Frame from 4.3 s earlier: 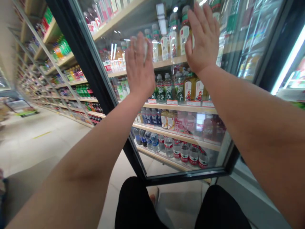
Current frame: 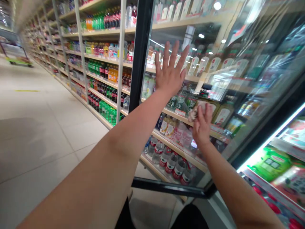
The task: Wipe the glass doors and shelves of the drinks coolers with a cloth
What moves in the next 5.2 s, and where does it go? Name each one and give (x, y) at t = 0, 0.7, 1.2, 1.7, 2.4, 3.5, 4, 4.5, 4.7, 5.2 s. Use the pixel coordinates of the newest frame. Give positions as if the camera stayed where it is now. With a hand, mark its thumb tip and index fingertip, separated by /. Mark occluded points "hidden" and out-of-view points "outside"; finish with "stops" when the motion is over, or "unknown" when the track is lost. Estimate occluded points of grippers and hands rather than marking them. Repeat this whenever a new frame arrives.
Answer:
small crumpled white cloth: (198, 111) (205, 76) (196, 77) (190, 101) (180, 108) hidden hidden (193, 77) (190, 94) (199, 107)
left hand: (181, 74)/(187, 51) (182, 75)/(186, 54) (182, 77)/(187, 55) (180, 74)/(186, 56) (179, 74)/(184, 58) (156, 94)/(159, 81) stops
right hand: (196, 121)/(198, 109) (196, 91)/(195, 77) (199, 83)/(199, 68) (194, 109)/(189, 98) (185, 116)/(179, 105) unknown

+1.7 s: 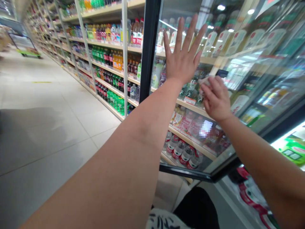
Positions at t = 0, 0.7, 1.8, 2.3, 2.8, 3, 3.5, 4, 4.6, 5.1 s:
small crumpled white cloth: (206, 85) (194, 94) hidden hidden (213, 55) (208, 77) (217, 92) (194, 85) (244, 52) (207, 69)
left hand: (197, 52)/(207, 26) (196, 51)/(204, 30) (167, 79)/(170, 63) (169, 79)/(171, 64) (169, 79)/(172, 62) (170, 80)/(171, 61) (170, 80)/(172, 61) (170, 79)/(171, 61) (171, 80)/(173, 59) (173, 81)/(175, 56)
right hand: (209, 95)/(206, 82) (198, 103)/(193, 90) unknown

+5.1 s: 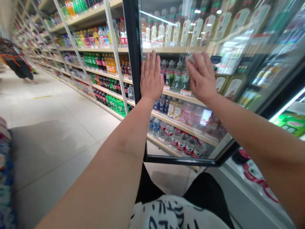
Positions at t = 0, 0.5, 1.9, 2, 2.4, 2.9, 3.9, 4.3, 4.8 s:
small crumpled white cloth: (193, 60) (203, 46) (195, 52) (214, 27) (219, 35) (189, 83) (184, 63) (191, 39) (188, 61)
right hand: (196, 68)/(192, 56) (203, 61)/(196, 49) (199, 63)/(191, 50) (201, 54)/(195, 38) (205, 61)/(196, 46) (198, 88)/(185, 81) (189, 79)/(175, 70) (188, 61)/(179, 48) (200, 67)/(188, 58)

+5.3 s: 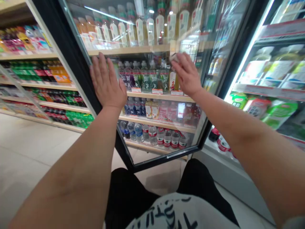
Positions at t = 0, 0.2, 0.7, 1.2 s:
small crumpled white cloth: (175, 59) (168, 90) (188, 46) hidden
right hand: (175, 80)/(166, 70) (175, 94)/(165, 90) (185, 67)/(182, 55) unknown

